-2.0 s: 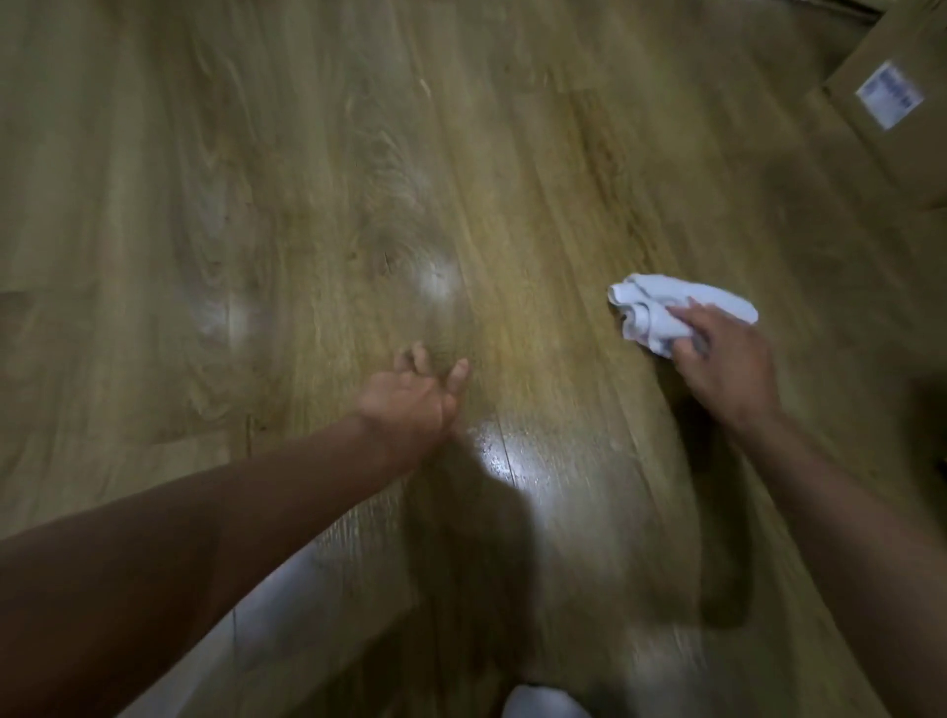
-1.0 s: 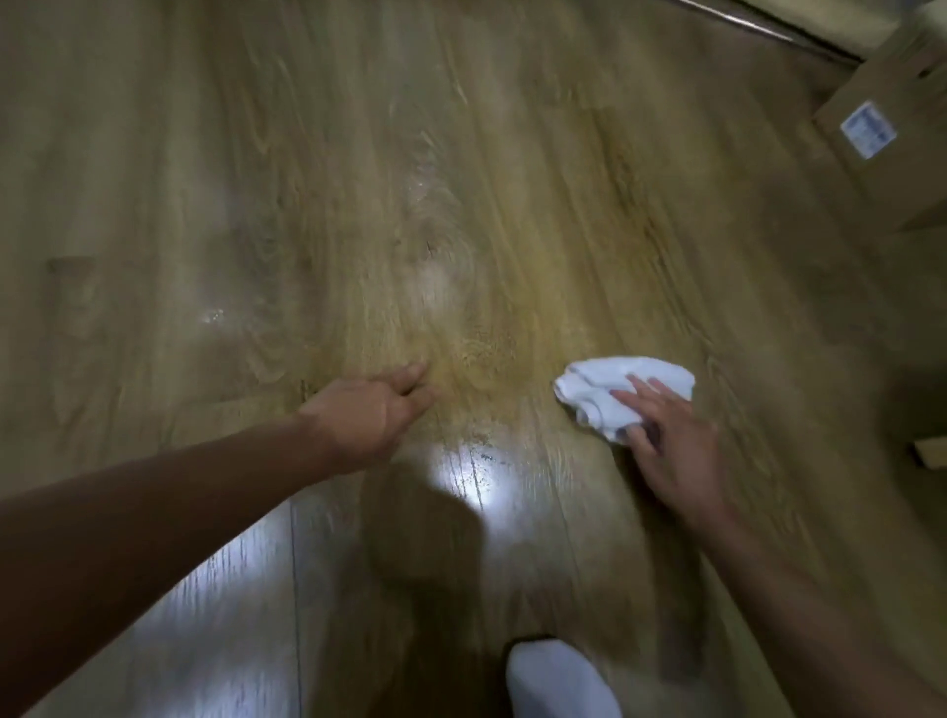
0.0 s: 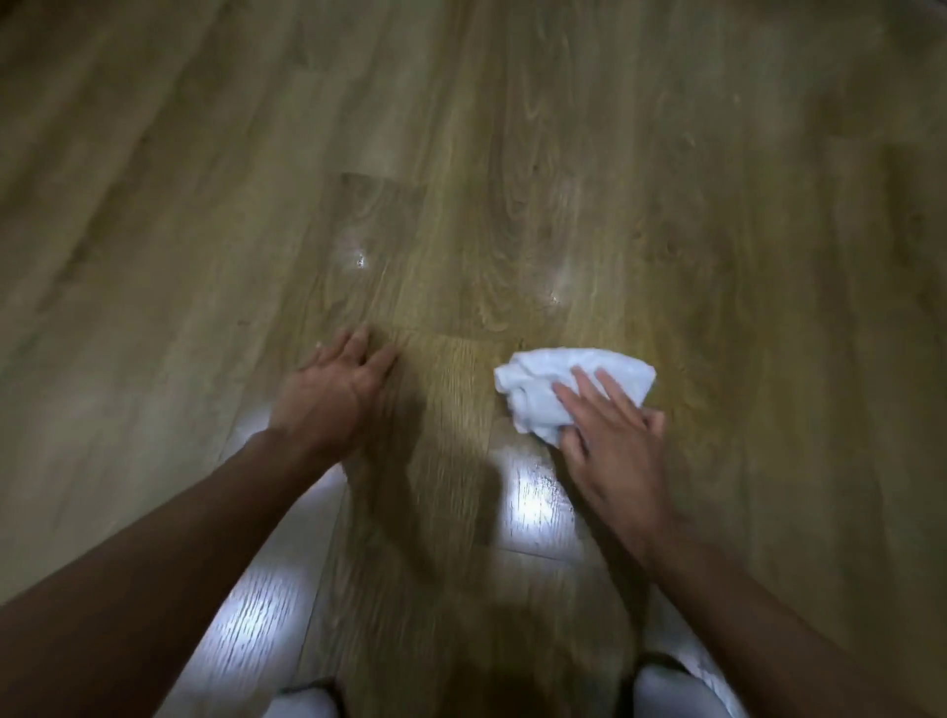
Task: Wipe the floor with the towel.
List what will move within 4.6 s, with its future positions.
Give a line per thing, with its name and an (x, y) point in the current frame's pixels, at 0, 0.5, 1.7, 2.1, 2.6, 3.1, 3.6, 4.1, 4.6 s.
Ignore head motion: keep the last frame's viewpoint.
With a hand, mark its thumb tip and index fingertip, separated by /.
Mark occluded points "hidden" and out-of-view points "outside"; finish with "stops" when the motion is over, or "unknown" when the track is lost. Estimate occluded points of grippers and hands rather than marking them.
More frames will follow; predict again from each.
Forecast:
white towel with purple mark: (571, 389) (427, 365) (92, 345) (26, 284) outside outside (132, 322) (131, 321) (148, 324)
left hand: (381, 391)/(391, 341) (244, 392)/(252, 355) outside/(3, 376) outside outside outside outside outside (34, 371)/(18, 367)
right hand: (564, 425)/(550, 389) (445, 407)/(409, 366) (119, 376)/(77, 355) (52, 314)/outside outside outside (38, 332)/(69, 289) (66, 344)/(69, 295) (90, 343)/(92, 297)

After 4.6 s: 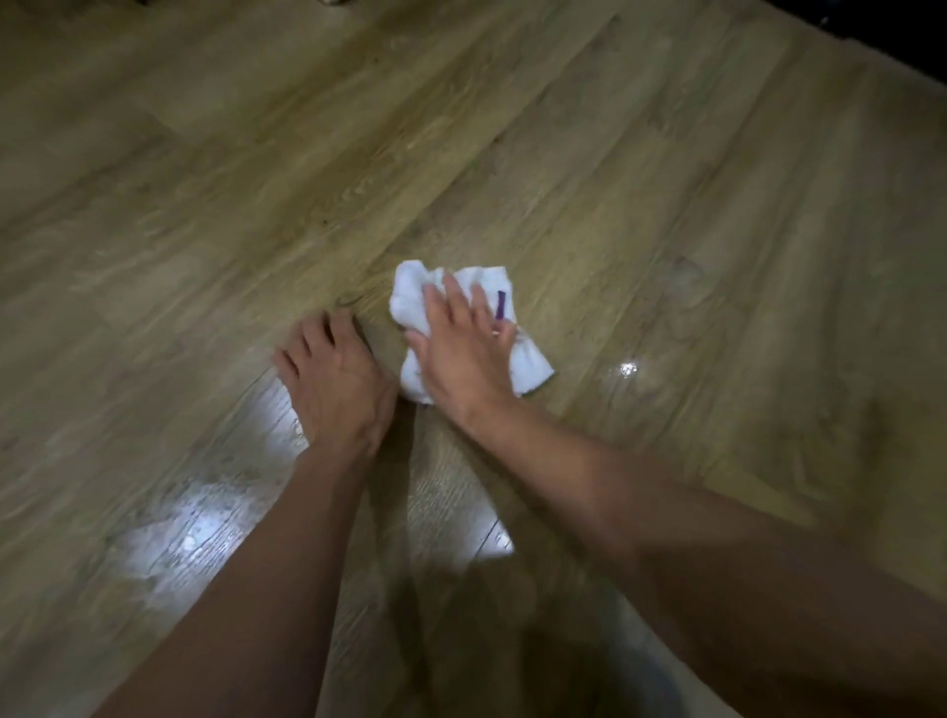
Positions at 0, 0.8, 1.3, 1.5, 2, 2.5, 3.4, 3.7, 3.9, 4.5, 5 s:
white towel with purple mark: (463, 332) (754, 518) (832, 567) (809, 645) outside outside outside outside outside outside outside
left hand: (375, 346)/(342, 326) (607, 450)/(620, 414) (646, 448)/(640, 426) (723, 516)/(729, 486) (871, 602)/(894, 575) (884, 606)/(899, 577) outside outside outside outside outside
right hand: (411, 330)/(425, 283) (707, 527)/(703, 475) (785, 557)/(791, 504) (765, 661)/(754, 590) outside/(895, 678) outside outside outside outside outside outside

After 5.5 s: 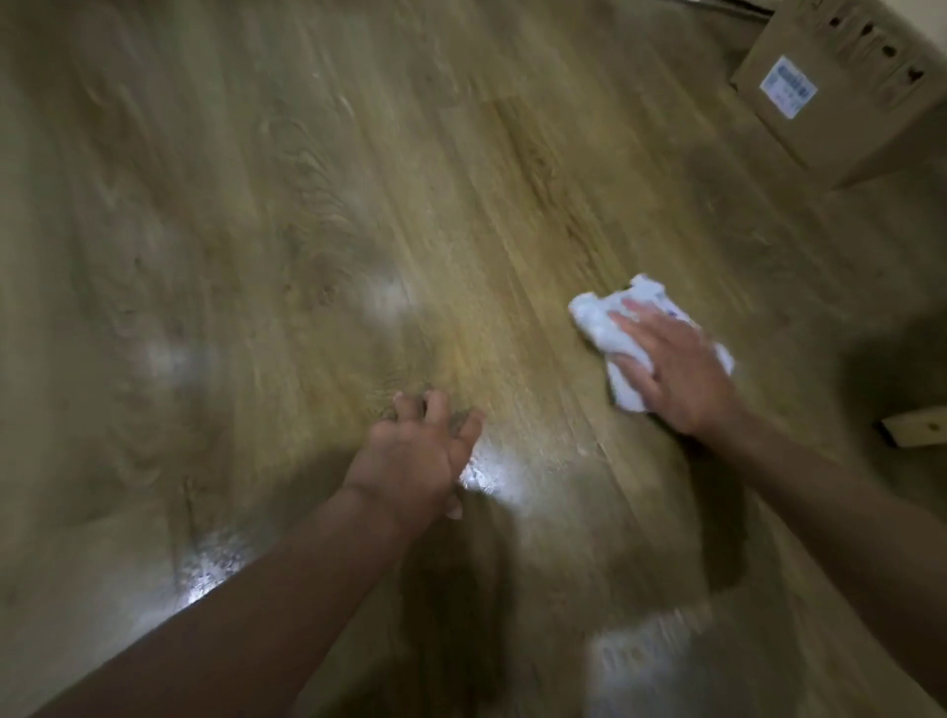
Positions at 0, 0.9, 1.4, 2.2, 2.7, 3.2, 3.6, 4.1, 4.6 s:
white towel with purple mark: (647, 339) (417, 335) (331, 369) (257, 322) (195, 332) (121, 345) (49, 434) outside outside
left hand: (460, 499)/(482, 397) (303, 446)/(312, 362) (270, 468)/(260, 378) (84, 493)/(115, 480) outside/(2, 506) outside outside outside outside
right hand: (615, 350)/(609, 315) (373, 356)/(379, 302) (288, 398)/(292, 344) (207, 338)/(224, 282) (133, 348)/(155, 291) (63, 371)/(67, 315) (15, 472)/(7, 417) outside outside

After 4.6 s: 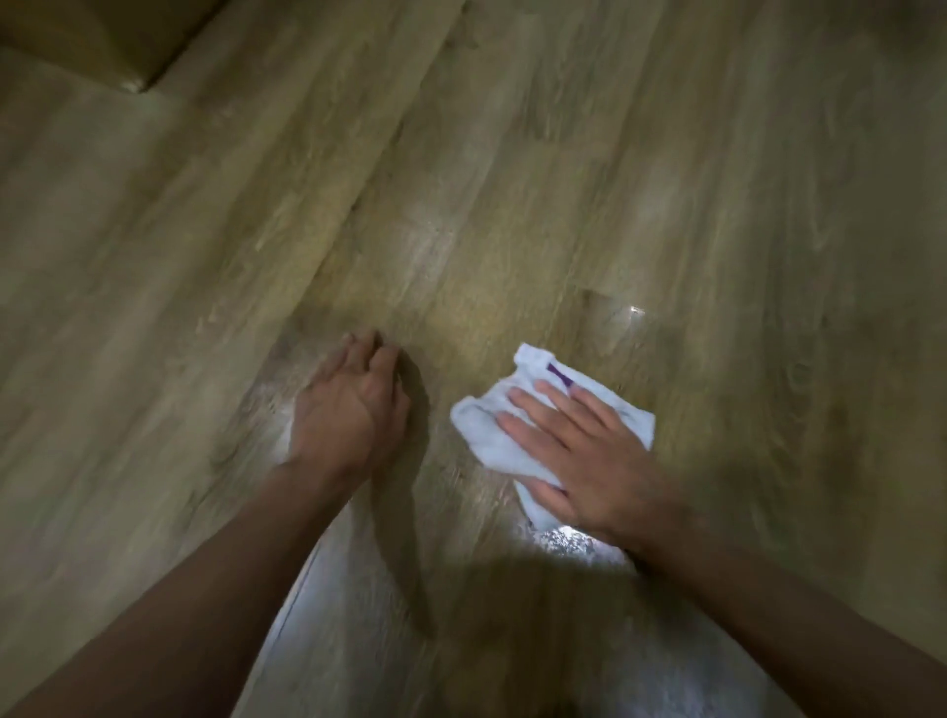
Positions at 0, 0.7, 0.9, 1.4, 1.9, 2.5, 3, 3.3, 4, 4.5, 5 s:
white towel with purple mark: (550, 432) (418, 315) (354, 249) (316, 224) (425, 271) (433, 192) (437, 211) (449, 244) (476, 229) (545, 235) (586, 259)
left hand: (396, 384)/(388, 349) (339, 373)/(332, 347) (328, 361)/(316, 334) (316, 353)/(300, 324) (332, 277)/(330, 255) (377, 261)/(367, 251) (379, 266)/(368, 257) (375, 259)/(369, 253) (395, 240)/(388, 234) (494, 262)/(482, 259) (513, 283)/(513, 242)
right hand: (522, 470)/(503, 412) (392, 345)/(370, 300) (316, 269)/(313, 224) (272, 235)/(270, 192) (387, 292)/(373, 245) (399, 197)/(403, 159) (403, 222)/(402, 182) (414, 264)/(413, 222) (439, 243)/(430, 204) (518, 243)/(507, 203) (560, 268)/(541, 224)

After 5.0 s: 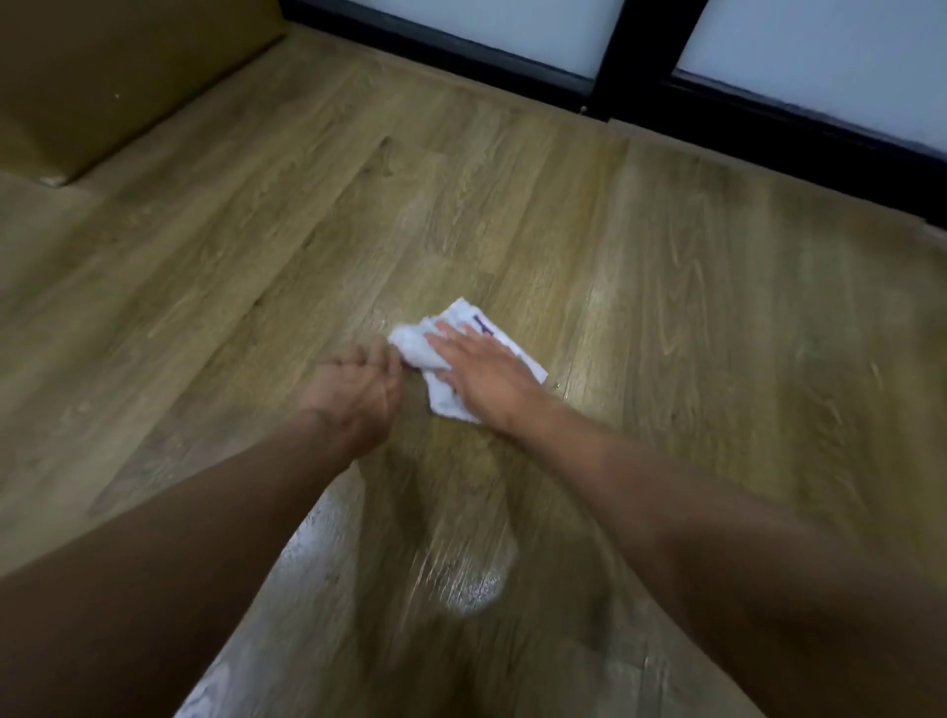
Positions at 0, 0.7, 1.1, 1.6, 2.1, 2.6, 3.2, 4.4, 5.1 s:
white towel with purple mark: (468, 358) (532, 351) (571, 397) (598, 405) (662, 452) (706, 465) (738, 440) (763, 420) (897, 558)
left hand: (394, 379)/(399, 342) (479, 407)/(458, 406) (503, 427)/(514, 395) (512, 445)/(505, 439) (579, 444)/(583, 419) (614, 439)/(612, 417) (686, 448)/(677, 431) (715, 478)/(676, 422) (751, 535)/(691, 428)
right hand: (443, 365)/(428, 326) (507, 352)/(511, 310) (553, 402)/(545, 364) (573, 406)/(573, 365) (632, 451)/(635, 406) (678, 462)/(683, 423) (708, 431)/(721, 398) (763, 425)/(764, 368) (873, 573)/(863, 514)

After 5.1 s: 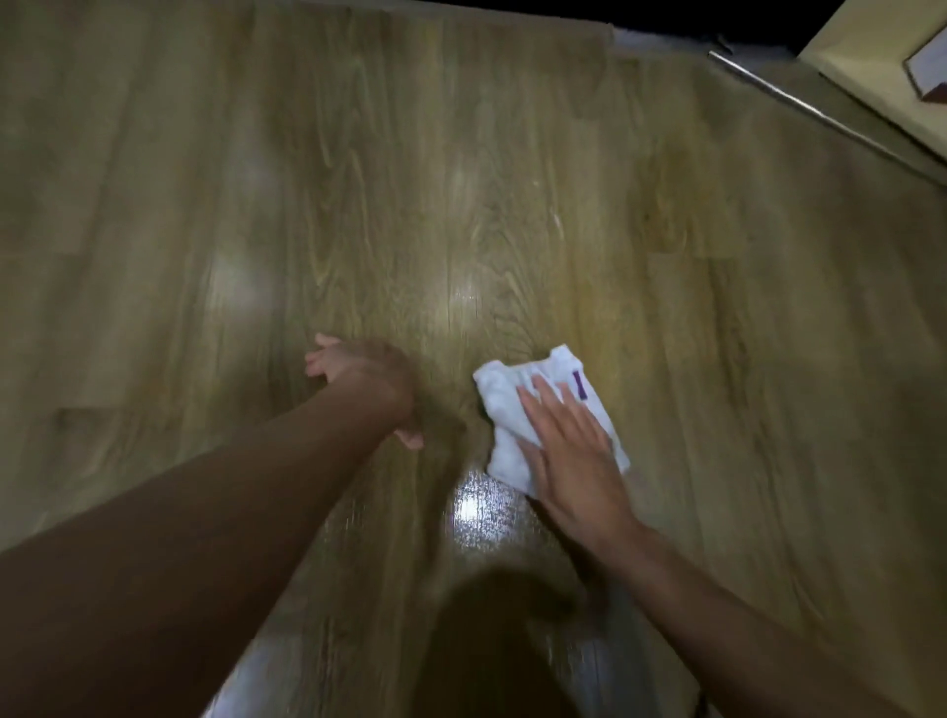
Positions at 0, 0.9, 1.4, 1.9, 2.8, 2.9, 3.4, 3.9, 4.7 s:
white towel with purple mark: (547, 419) (585, 360) (611, 354) (651, 329) (724, 302) (708, 266) (745, 264) (730, 259) (593, 296)
left hand: (421, 448)/(371, 352) (536, 435)/(502, 339) (535, 440)/(529, 329) (550, 443)/(581, 336) (592, 430)/(616, 326) (610, 407)/(635, 304) (613, 393)/(643, 286) (614, 393)/(637, 292) (524, 310)/(507, 284)
right hand: (525, 443)/(522, 386) (569, 374)/(558, 329) (595, 367)/(589, 323) (633, 331)/(631, 290) (707, 296)/(708, 267) (698, 258)/(703, 230) (733, 255)/(740, 230) (717, 255)/(721, 226) (565, 313)/(573, 271)

